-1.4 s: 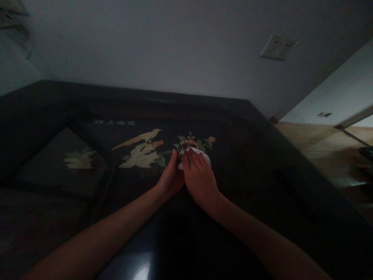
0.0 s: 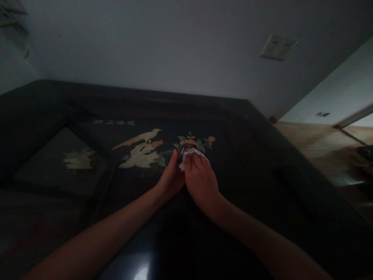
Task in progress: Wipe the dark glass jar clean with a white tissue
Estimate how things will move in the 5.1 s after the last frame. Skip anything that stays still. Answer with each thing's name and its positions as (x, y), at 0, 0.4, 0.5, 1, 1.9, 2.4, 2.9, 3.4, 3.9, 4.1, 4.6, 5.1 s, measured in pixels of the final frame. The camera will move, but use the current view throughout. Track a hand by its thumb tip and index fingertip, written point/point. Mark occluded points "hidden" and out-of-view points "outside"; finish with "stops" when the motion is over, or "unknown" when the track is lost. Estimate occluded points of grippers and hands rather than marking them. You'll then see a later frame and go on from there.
dark glass jar: (186, 155) (189, 157) (189, 157) (190, 158) (198, 173) (196, 172) (195, 169) (204, 175) (207, 175) (209, 172) (219, 168) (216, 169)
white tissue: (194, 157) (195, 158) (195, 159) (228, 165) (223, 169) (220, 167) (217, 166) (208, 154) (207, 151) (203, 150) (199, 156) (198, 161)
left hand: (178, 151)/(194, 150) (181, 151)/(190, 151) (181, 151)/(190, 151) (178, 150)/(192, 150) (188, 155)/(207, 168) (186, 154)/(204, 165) (184, 153)/(201, 161) (209, 186)/(206, 166) (209, 190)/(209, 163) (199, 169)/(197, 158) (201, 169)/(196, 162) (203, 172)/(198, 163)
right hand: (189, 168)/(188, 155) (189, 168)/(186, 170) (187, 167)/(185, 171) (235, 155)/(231, 152) (224, 162)/(220, 158) (222, 163)/(221, 157) (228, 157)/(222, 159) (222, 164)/(209, 164) (210, 177)/(205, 162) (218, 166)/(210, 162) (233, 156)/(216, 161) (231, 159)/(214, 162)

